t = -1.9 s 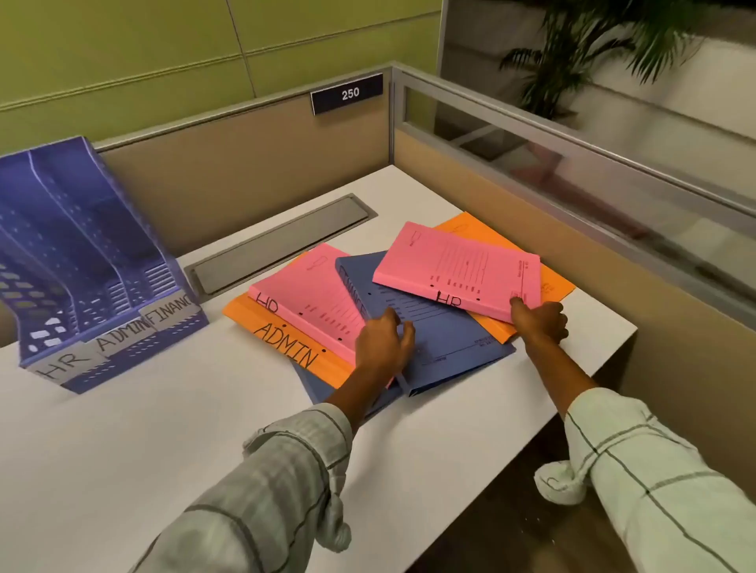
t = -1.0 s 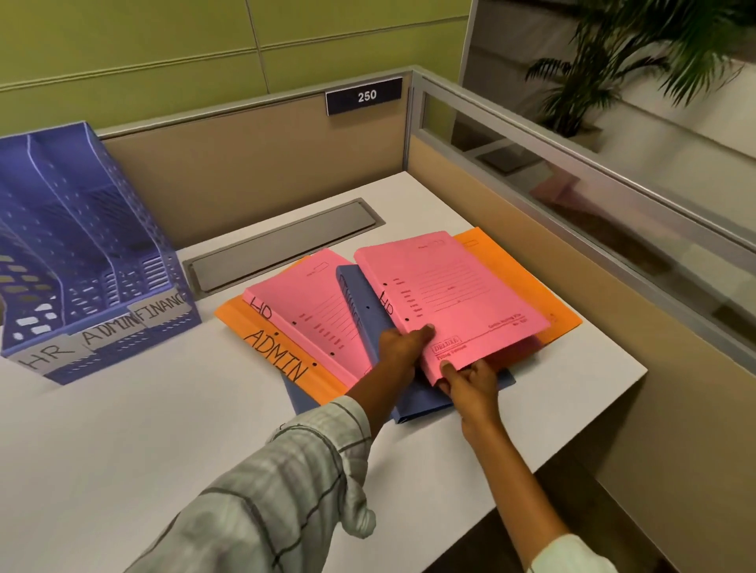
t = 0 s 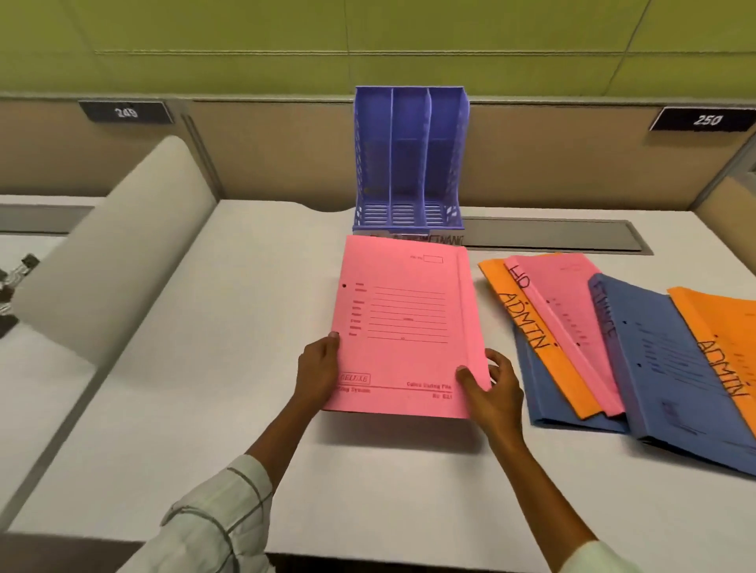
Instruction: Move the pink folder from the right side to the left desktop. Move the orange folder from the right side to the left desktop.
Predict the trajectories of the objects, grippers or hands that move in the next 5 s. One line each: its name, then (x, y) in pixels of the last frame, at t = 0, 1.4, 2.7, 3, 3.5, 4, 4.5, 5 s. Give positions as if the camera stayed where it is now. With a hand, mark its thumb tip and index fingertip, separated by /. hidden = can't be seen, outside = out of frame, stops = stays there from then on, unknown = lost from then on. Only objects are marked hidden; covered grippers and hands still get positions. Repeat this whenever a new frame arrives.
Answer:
pink HR folder: (405, 326) (194, 369) stops
orange ADMIN folder: (726, 348) (726, 348) (726, 348) outside (737, 356) (572, 310) (372, 353) (327, 379)
left hand: (326, 335)/(336, 362) (196, 385)/(188, 363) (641, 388)/(634, 365) (647, 381)/(638, 359) (673, 364)/(636, 345) (527, 329)/(522, 315) (307, 354)/(317, 361) (255, 390)/(259, 401)
right hand: (452, 369)/(474, 353) (243, 427)/(279, 395) outside outside (711, 397)/(719, 399) (579, 384)/(613, 388) (412, 401)/(438, 393) (362, 435)/(400, 419)

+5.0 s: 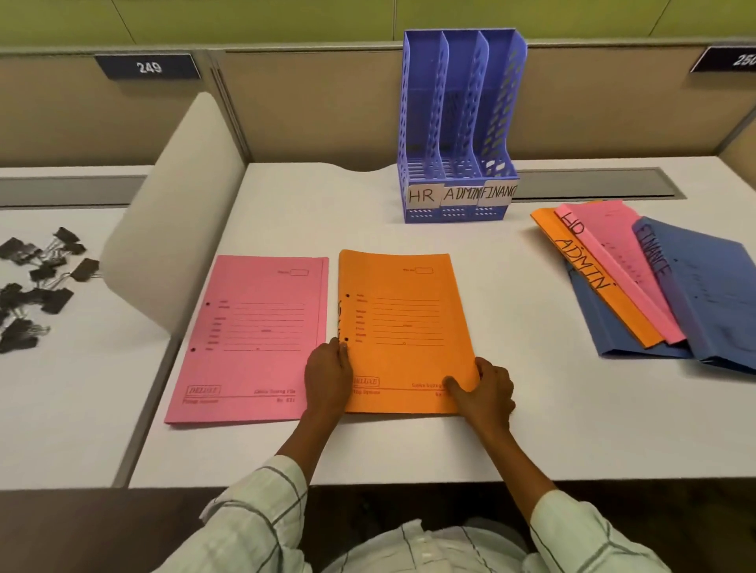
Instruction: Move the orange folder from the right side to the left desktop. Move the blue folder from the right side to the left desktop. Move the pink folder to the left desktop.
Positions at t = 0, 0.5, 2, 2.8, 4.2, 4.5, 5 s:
blue FINANCE folder: (709, 293) (709, 293) outside (544, 323) stops
pink HR folder: (617, 260) (617, 260) (617, 260) (617, 260) (708, 261) (699, 258) (696, 275)
left hand: (343, 344)/(344, 354) (401, 332)/(390, 311) (676, 288)/(641, 284) (510, 349)/(498, 336) (602, 299)/(580, 281) (636, 299)/(615, 289) (687, 289)/(656, 292)
right hand: (448, 378)/(477, 362) (490, 366)/(520, 351) outside (608, 386)/(640, 380) (751, 325)/outside (747, 312)/(755, 324) (694, 328)/(699, 324)

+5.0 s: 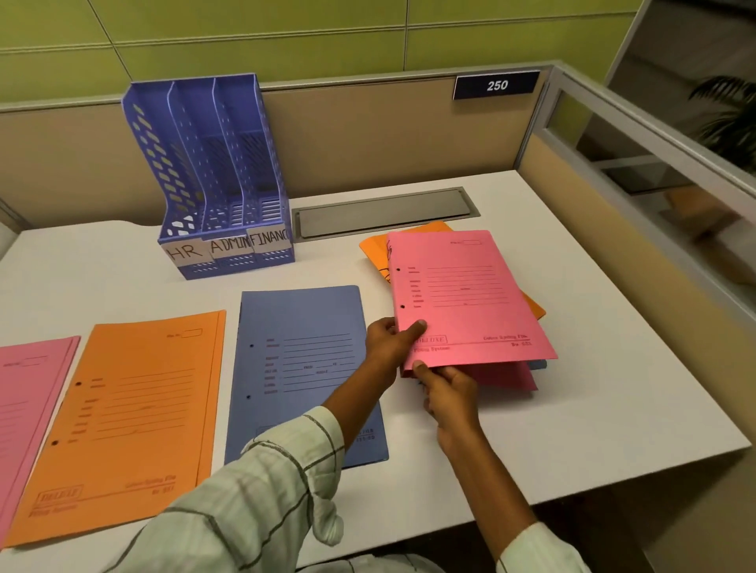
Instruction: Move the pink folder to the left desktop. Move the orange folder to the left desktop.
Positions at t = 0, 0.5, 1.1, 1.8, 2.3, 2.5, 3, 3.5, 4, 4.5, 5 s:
pink HR folder: (463, 298) (359, 295) (95, 377) outside stops
orange ADMIN folder: (378, 250) (378, 250) (378, 250) (378, 250) (378, 250) (378, 250) (378, 250) (442, 289) (441, 287) (385, 293) (168, 359)
left hand: (421, 323)/(407, 327) (288, 319)/(301, 322) outside outside outside outside (226, 379)/(221, 357) (384, 344)/(375, 327) (419, 321)/(395, 317) (355, 322)/(357, 317) (77, 403)/(90, 392)
right hand: (416, 367)/(419, 362) (429, 338)/(461, 337) (109, 416)/(147, 380) outside outside outside/(44, 416) (291, 387)/(325, 373) (464, 349)/(467, 362) (447, 339)/(449, 343) (415, 354)/(450, 358) (203, 416)/(240, 394)

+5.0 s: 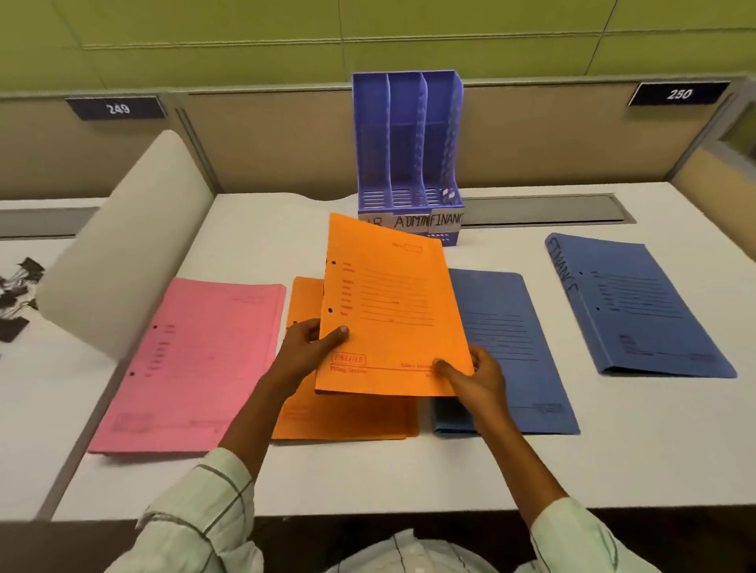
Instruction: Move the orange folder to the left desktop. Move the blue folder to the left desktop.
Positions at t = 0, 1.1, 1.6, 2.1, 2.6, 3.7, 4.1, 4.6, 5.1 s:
pink HR folder: (198, 364) (198, 364) (198, 364) (198, 364) (198, 364) (198, 364) (198, 364) (198, 364) (219, 363)
orange ADMIN folder: (390, 310) (342, 350) stops
blue FINANCE folder: (635, 305) (635, 305) (635, 305) (643, 305) (593, 318) (489, 349) (487, 334) stops
left hand: (340, 331)/(340, 325) (320, 359)/(296, 338) (488, 372)/(470, 338) (576, 381)/(561, 351) (561, 322)/(529, 311) (451, 344)/(432, 342) (384, 314)/(370, 312) (161, 346)/(129, 347) (155, 364)/(134, 369)
right hand: (431, 362)/(453, 349) (383, 392)/(418, 365) (594, 377)/(609, 383) (621, 349)/(626, 360) (567, 382)/(570, 376) (534, 384)/(561, 373) (453, 348)/(481, 326) (171, 381)/(203, 349) (147, 418)/(192, 379)

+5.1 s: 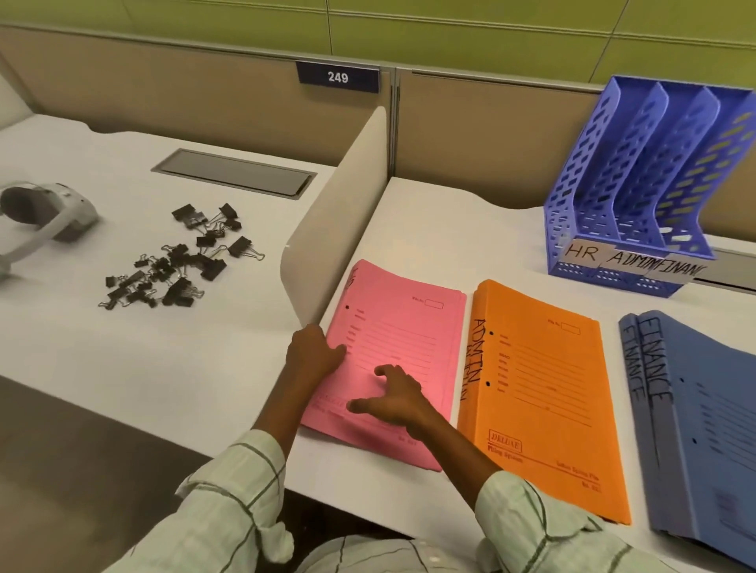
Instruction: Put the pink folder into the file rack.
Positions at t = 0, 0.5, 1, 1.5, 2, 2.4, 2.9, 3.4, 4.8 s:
pink HR folder: hidden (390, 286) (390, 286) (390, 286) (390, 286) (390, 286) (390, 286) (389, 358) outside
pink HR folder: (390, 358) (399, 332) (532, 140) (689, 70) (648, 109) (610, 153) (610, 146) stops
left hand: (345, 346)/(323, 343) (366, 320)/(364, 306) (523, 175)/(506, 154) (685, 146)/(678, 101) (649, 171)/(634, 140) (609, 212)/(586, 186) (448, 290)/(424, 272) (349, 352)/(326, 340) outside
right hand: (344, 404)/(374, 371) (362, 354)/(391, 329) (479, 246)/(516, 169) (637, 169)/(654, 111) (594, 197)/(632, 141) (566, 239)/(605, 193) (483, 304)/(506, 262) (389, 404)/(406, 366) (683, 185)/outside

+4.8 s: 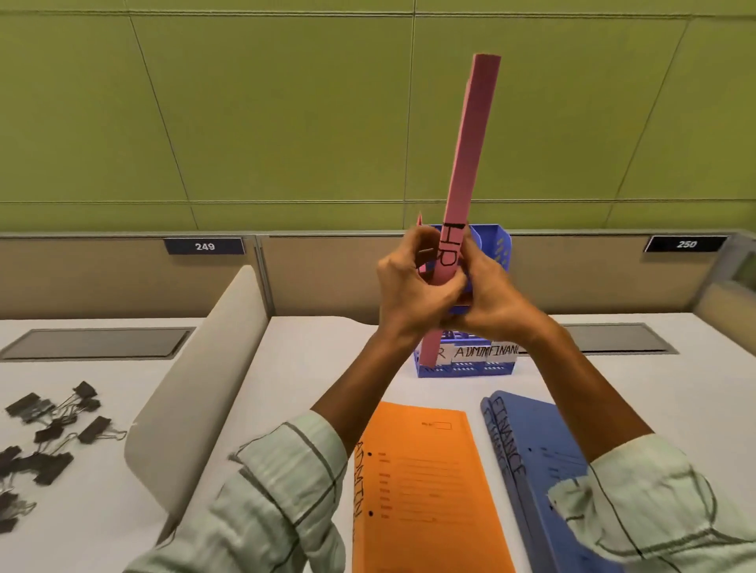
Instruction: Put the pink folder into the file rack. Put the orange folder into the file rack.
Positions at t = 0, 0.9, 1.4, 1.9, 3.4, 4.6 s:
pink HR folder: (458, 213) (439, 249) (431, 278) stops
orange ADMIN folder: (425, 490) (425, 490) (425, 490) (424, 504) (480, 239) (466, 286)
left hand: (460, 268)/(441, 241) (456, 291)/(442, 275) (419, 370)/(392, 353) (389, 460)/(359, 455) (493, 265)/(479, 247) (390, 489)/(360, 474)
right hand: (425, 318)/(441, 222) (442, 304)/(444, 267) (440, 382)/(459, 337) (412, 527)/(426, 470) (470, 289)/(471, 244) (427, 534)/(439, 460)

